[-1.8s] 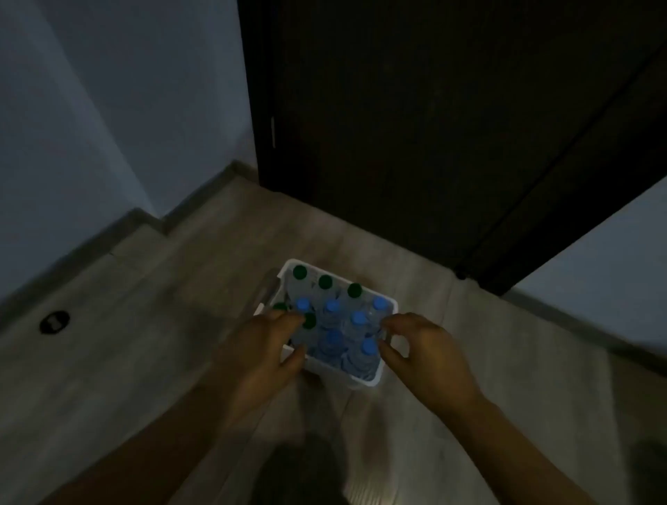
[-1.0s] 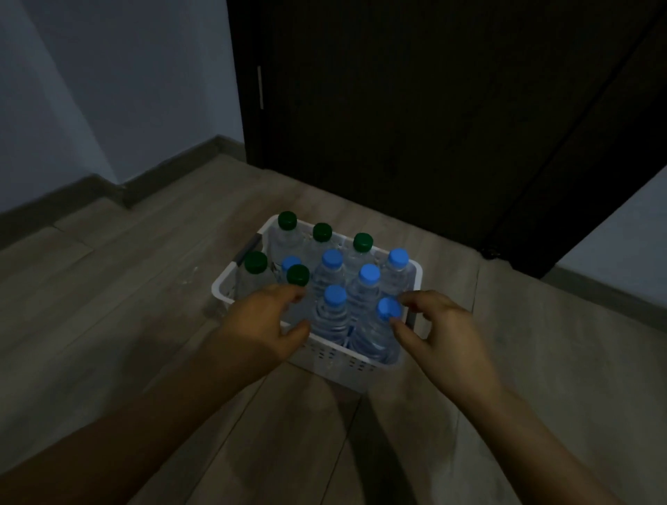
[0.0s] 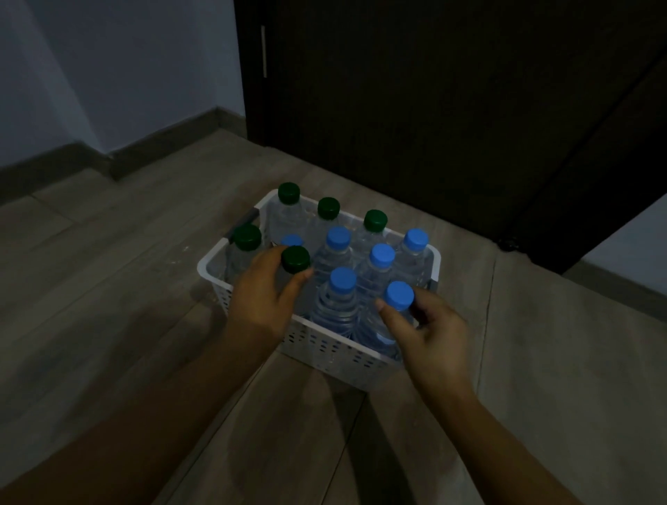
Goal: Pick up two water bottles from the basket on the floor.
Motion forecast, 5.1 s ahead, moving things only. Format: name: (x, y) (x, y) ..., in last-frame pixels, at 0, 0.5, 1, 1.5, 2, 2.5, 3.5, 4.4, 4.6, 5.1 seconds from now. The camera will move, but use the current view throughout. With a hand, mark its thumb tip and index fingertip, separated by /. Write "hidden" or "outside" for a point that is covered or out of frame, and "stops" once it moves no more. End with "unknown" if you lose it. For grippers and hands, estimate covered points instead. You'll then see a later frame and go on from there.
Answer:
green-capped water bottle: (294, 283) (289, 246) hidden hidden hidden hidden hidden hidden hidden hidden
blue-capped water bottle: (382, 325) (407, 290) hidden hidden hidden hidden hidden hidden hidden hidden
left hand: (307, 265)/(302, 247) (307, 191)/(300, 173) unknown
right hand: (383, 304)/(385, 285) (421, 237)/(430, 208) unknown

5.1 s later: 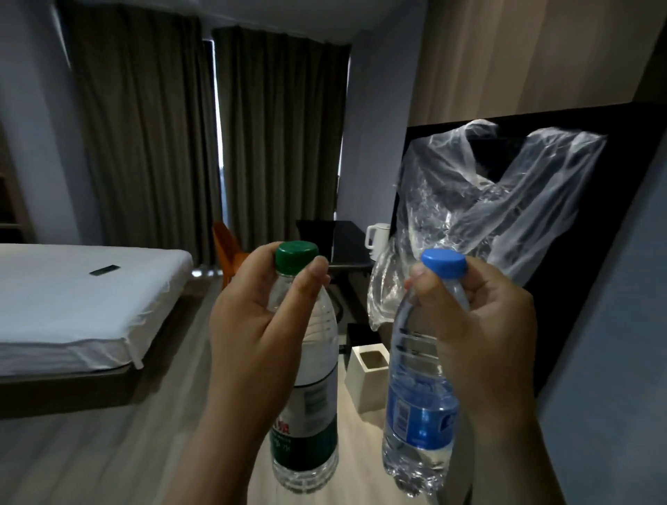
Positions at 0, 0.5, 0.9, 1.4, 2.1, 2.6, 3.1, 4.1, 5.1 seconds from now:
green-capped water bottle: (305, 373) (277, 277) (253, 237) (272, 210) (264, 193) (264, 189) (273, 184) (286, 191) (307, 214)
blue-capped water bottle: (425, 375) (350, 289) (311, 251) (307, 221) (291, 204) (288, 200) (294, 195) (302, 203) (319, 221)
left hand: (316, 262)/(322, 266) (284, 215)/(288, 220) (259, 189)/(261, 194) (278, 177)/(278, 180) (268, 169)/(269, 171) (269, 168)/(269, 171) (276, 167)/(277, 169) (289, 178)/(290, 179) (309, 205)/(308, 205)
right hand: (418, 268)/(420, 282) (327, 216)/(328, 220) (291, 193)/(291, 195) (294, 179)/(294, 179) (280, 172)/(279, 172) (278, 171)/(278, 171) (286, 170)/(286, 170) (296, 182)/(296, 181) (315, 204)/(316, 203)

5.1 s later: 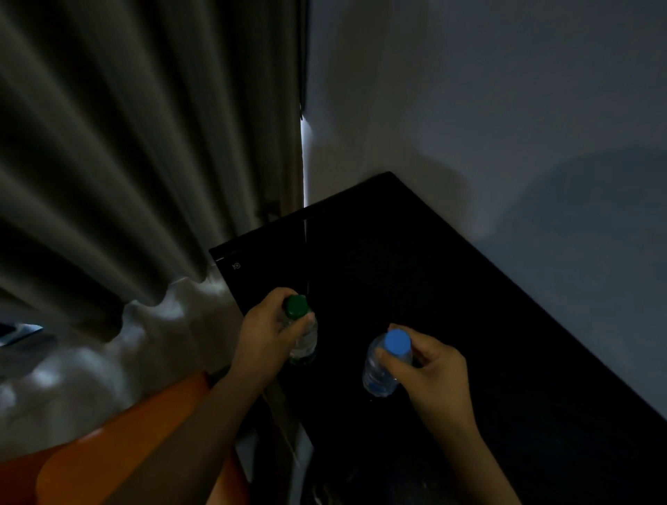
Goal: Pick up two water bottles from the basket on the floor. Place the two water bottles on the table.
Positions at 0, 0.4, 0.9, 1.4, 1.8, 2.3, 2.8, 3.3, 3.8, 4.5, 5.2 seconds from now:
green-capped water bottle: (301, 331) (308, 290) (316, 289) (316, 289) (315, 292) (311, 290) (311, 290) hidden hidden hidden hidden
blue-capped water bottle: (385, 364) (368, 342) (362, 300) (363, 297) (363, 294) (363, 294) (363, 294) (363, 294) hidden hidden hidden
left hand: (309, 314)/(304, 304) (315, 271)/(308, 261) (321, 273)/(317, 261) (322, 272)/(317, 259) (328, 272)/(320, 262) (335, 362)/(335, 315) outside/(393, 493) unknown
right hand: (381, 356)/(389, 346) (365, 324)/(369, 318) (358, 275)/(357, 264) (359, 274)/(362, 261) (395, 316)/(407, 298) (401, 373)/(407, 334) outside unknown

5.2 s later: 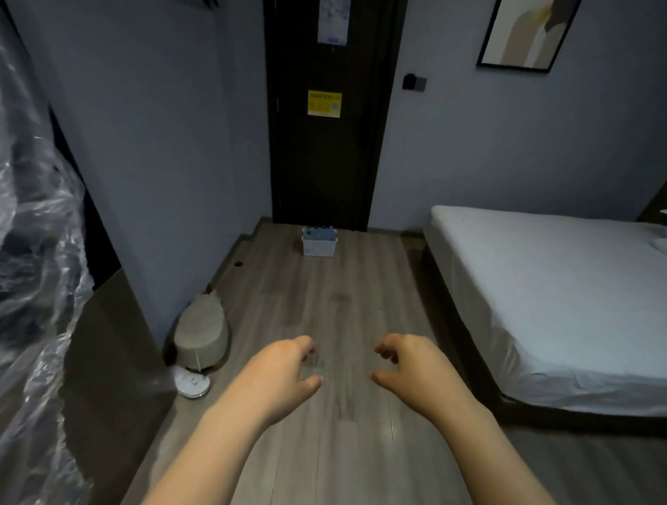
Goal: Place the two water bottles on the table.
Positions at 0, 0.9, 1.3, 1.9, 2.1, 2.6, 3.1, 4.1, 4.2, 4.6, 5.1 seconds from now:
left hand: (326, 371)/(317, 344) (304, 217)/(302, 212) (317, 189)/(314, 186) (320, 169)/(317, 167) (316, 160)/(314, 159) (316, 153)/(316, 152) (320, 157)/(318, 159) (313, 221)/(312, 220) (313, 226)/(312, 224) (312, 231)/(312, 227) (312, 234)/(312, 232)
right hand: (368, 369)/(371, 340) (331, 219)/(333, 213) (338, 192)/(341, 188) (337, 172)/(339, 169) (331, 166)/(333, 164) (332, 157)/(333, 156) (337, 161)/(337, 161) (327, 219)/(327, 219) (325, 222)/(326, 221) stops

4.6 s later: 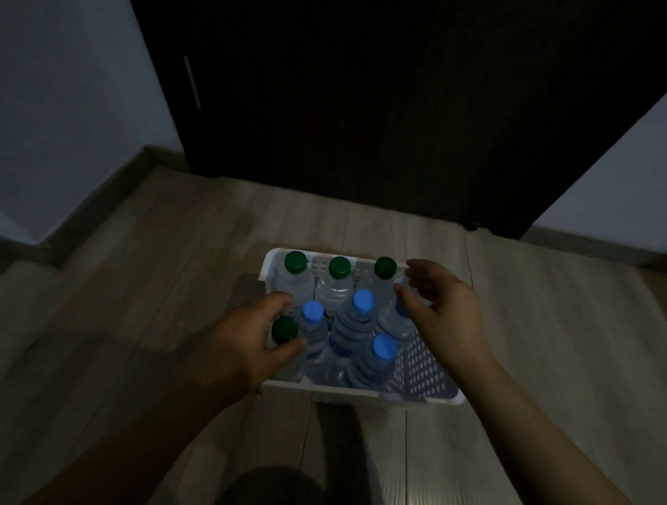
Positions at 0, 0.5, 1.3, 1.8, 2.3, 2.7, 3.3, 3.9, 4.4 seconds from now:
green-capped water bottle: (288, 349) (287, 347) (286, 352) (295, 309) outside hidden hidden hidden hidden
green-capped water bottle: (379, 285) (379, 285) (380, 287) (420, 240) outside hidden hidden hidden hidden
left hand: (305, 340)/(305, 300) (304, 343)/(304, 321) (305, 340)/(305, 333) (319, 256)/(313, 254) outside unknown
right hand: (398, 286)/(404, 260) (390, 267)/(405, 241) (374, 272)/(380, 265) (450, 166)/(452, 169) outside unknown

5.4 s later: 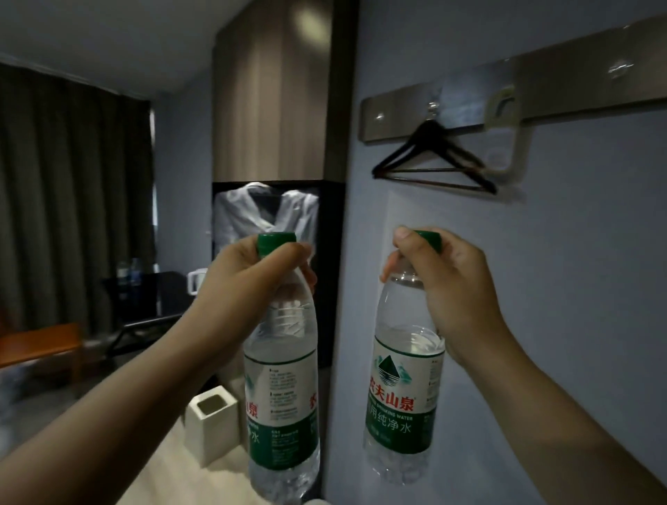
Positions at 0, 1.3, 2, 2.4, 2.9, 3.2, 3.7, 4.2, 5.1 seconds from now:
green-capped water bottle: (281, 373) (67, 282) (42, 278) (29, 276) (2, 261) (9, 260) (34, 247) (44, 245) (85, 251)
green-capped water bottle: (405, 364) (133, 271) (89, 266) (72, 267) (36, 254) (41, 253) (63, 245) (67, 243) (101, 247)
left hand: (309, 247)/(313, 265) (78, 231)/(80, 242) (46, 246)/(47, 253) (35, 251)/(36, 257) (13, 242)/(12, 247) (18, 242)/(17, 248) (41, 236)/(38, 240) (53, 235)/(50, 239) (93, 246)/(91, 248)
right hand: (396, 229)/(392, 255) (129, 221)/(128, 232) (86, 236)/(84, 242) (69, 243)/(69, 249) (40, 234)/(41, 237) (45, 234)/(45, 237) (64, 230)/(64, 233) (70, 232)/(71, 233) (101, 243)/(104, 243)

